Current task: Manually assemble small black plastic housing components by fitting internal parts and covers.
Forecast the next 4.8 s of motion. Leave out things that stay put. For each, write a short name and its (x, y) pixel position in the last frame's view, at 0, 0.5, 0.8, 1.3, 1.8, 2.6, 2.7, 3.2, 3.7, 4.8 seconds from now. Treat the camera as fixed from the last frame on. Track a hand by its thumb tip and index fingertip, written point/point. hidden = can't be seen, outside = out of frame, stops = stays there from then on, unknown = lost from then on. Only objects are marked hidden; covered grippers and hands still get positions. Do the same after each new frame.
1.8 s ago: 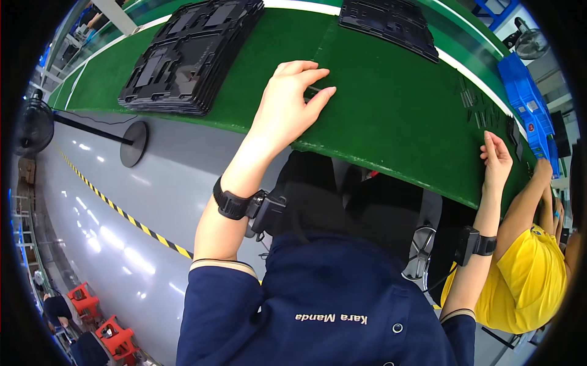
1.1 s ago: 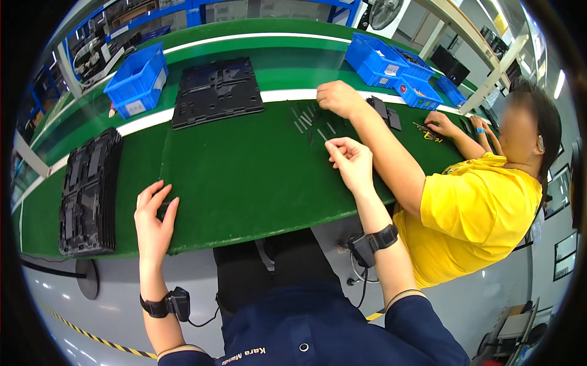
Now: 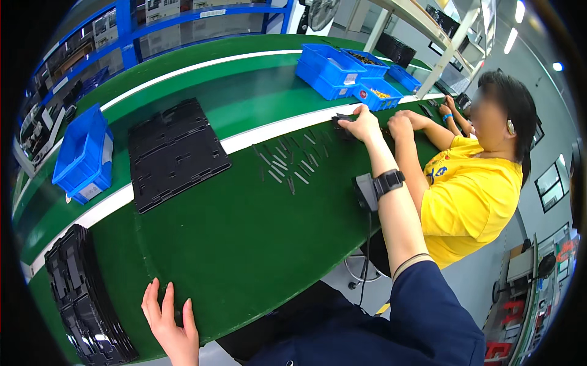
small black plastic housing: (368, 134) (368, 134) (368, 134) (368, 134) (361, 126) (181, 228) (166, 239) (178, 257) (181, 264) (185, 268)
small black plastic housing: (344, 124) (347, 123) (356, 164) (233, 213) (249, 219) (249, 219) hidden hidden hidden hidden
small black plastic housing: hidden hidden (354, 166) (231, 217) (243, 221) hidden hidden hidden hidden hidden
small black plastic housing: hidden hidden (352, 168) (230, 221) (241, 227) hidden hidden hidden hidden hidden
left hand: (184, 307)/(171, 289) (189, 308)/(176, 290) (191, 305)/(177, 286) (191, 305)/(177, 287) (190, 309)/(175, 289) (184, 280)/(141, 230) (185, 257)/(168, 225) (180, 260)/(180, 246) (184, 265)/(184, 255) (186, 270)/(186, 257)
right hand: (340, 123)/(356, 113) (339, 131)/(356, 118) (351, 179)/(365, 162) (240, 230)/(237, 201) (358, 125)/(367, 122) (181, 222)/(181, 205) (169, 237)/(169, 230) (188, 232)/(187, 234) (191, 238)/(191, 238) (196, 242)/(189, 246)

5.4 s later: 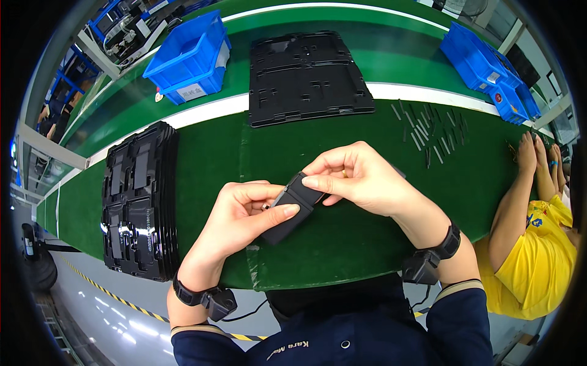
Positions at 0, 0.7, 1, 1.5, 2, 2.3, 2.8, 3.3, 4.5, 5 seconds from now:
small black plastic housing: (292, 207) (290, 187) (292, 184) (293, 190) (298, 205) (307, 202) (290, 178) (289, 178) (279, 175) (277, 172)
left hand: (295, 212)/(299, 196) (295, 209)/(287, 162) (298, 207)/(289, 161) (295, 211)/(291, 177) (282, 195)/(289, 197) (284, 201)/(289, 193) (288, 197)/(289, 175) (291, 195)/(289, 170) (283, 191)/(279, 163) (282, 192)/(280, 168)
right hand: (306, 181)/(303, 186) (311, 175)/(308, 149) (319, 170)/(314, 152) (311, 199)/(305, 172) (312, 210)/(308, 190) (321, 209)/(313, 189) (322, 156)/(320, 160) (306, 174)/(296, 168) (309, 186)/(288, 152) (304, 177)/(293, 153)

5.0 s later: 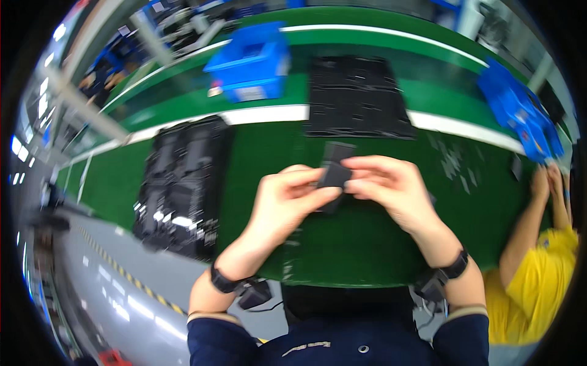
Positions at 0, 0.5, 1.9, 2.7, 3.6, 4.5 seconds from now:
black moulded plastic tray: (356, 96) (356, 96) (359, 96) (330, 90) (169, 176) (182, 183)
small black plastic housing: (333, 176) (181, 205) (175, 215) (175, 215) hidden hidden
left hand: (333, 194)/(333, 174) (186, 215)/(168, 189) (182, 250)/(169, 233) (195, 245)/(172, 220) (125, 203)/(123, 190) (140, 216)/(136, 207)
right hand: (355, 184)/(347, 163) (350, 196)/(346, 189) (409, 113)/(412, 110) (413, 102)/(398, 76) (195, 219)/(218, 171) (199, 239)/(197, 197)

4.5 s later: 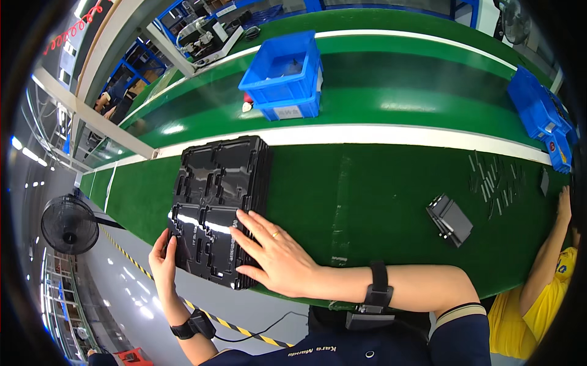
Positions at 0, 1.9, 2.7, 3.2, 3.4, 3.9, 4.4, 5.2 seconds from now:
small black plastic housing: (451, 219) (382, 167) (389, 169) (412, 199) (413, 202) (412, 213) (412, 223) (413, 197)
thin black plastic strip: hidden hidden hidden (432, 166) (422, 174) (428, 188) (426, 193) hidden
left hand: (172, 238)/(166, 228) (379, 166)/(379, 158) (386, 168)/(385, 153) (408, 201)/(409, 181) (408, 204)/(408, 182) (407, 215)/(410, 196) (409, 221)/(412, 204) (398, 212)/(407, 180)
right hand: (239, 268)/(235, 227) (458, 169)/(461, 165) (459, 160)/(457, 149) (439, 176)/(436, 166) (435, 180)/(431, 173) (435, 187)/(431, 187) (428, 197)/(425, 199) (425, 189)/(425, 169)

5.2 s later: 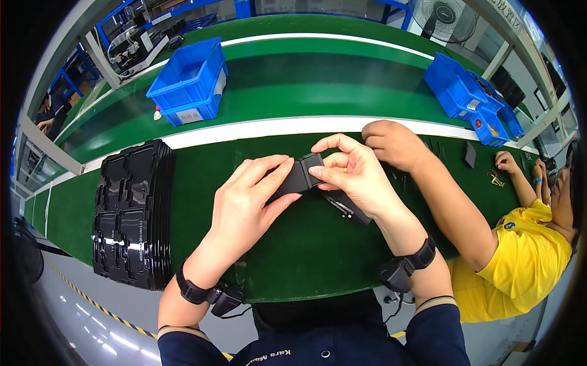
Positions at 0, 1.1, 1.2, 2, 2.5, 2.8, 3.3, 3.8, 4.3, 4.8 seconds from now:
small black plastic housing: (295, 178) (308, 206) (298, 185) (293, 179) (258, 175) (101, 176) (114, 186) stops
small black plastic housing: (349, 205) (349, 205) (349, 205) (349, 205) (349, 205) (349, 205) (349, 205) (349, 205) (352, 200) (303, 180)
left hand: (290, 198)/(291, 164) (298, 213)/(305, 187) (292, 194)/(294, 173) (287, 187)/(287, 165) (251, 190)/(247, 163) (100, 176)/(98, 170) (96, 188)/(100, 176) (244, 209)/(243, 176) (325, 222)/(324, 188) (312, 183)/(310, 168)
right hand: (314, 171)/(313, 153) (313, 210)/(307, 191) (324, 159)/(323, 145) (315, 184)/(300, 160) (335, 147)/(320, 157) (307, 176)/(300, 178) (307, 186)/(300, 187) (343, 168)/(354, 162) (348, 212)/(349, 178) (340, 138)/(341, 134)

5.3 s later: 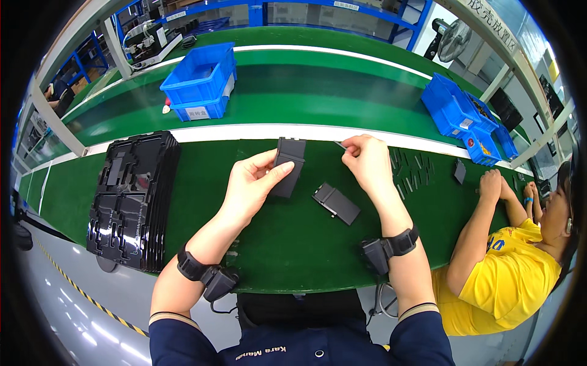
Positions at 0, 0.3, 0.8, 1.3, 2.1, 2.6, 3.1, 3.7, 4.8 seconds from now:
small black plastic housing: (287, 167) (302, 181) (302, 184) (300, 194) (293, 186) (288, 184) (294, 173) (306, 195) (309, 175)
thin black plastic strip: (340, 145) (336, 144) (313, 160) (317, 169) (308, 164) hidden hidden hidden hidden
left hand: (291, 165)/(292, 151) (305, 181)/(307, 164) (305, 187)/(307, 168) (303, 195)/(307, 181) (295, 187)/(298, 173) (286, 188)/(276, 158) (293, 190)/(293, 155) (289, 185)/(291, 186) (297, 184)/(297, 172)
right hand: (351, 154)/(349, 145) (342, 152)/(341, 139) (319, 158)/(316, 160) (324, 158)/(316, 170) (323, 153)/(311, 168) (308, 182)/(305, 160) (316, 170)/(314, 151) (309, 198)/(310, 183) (315, 166)/(311, 170)

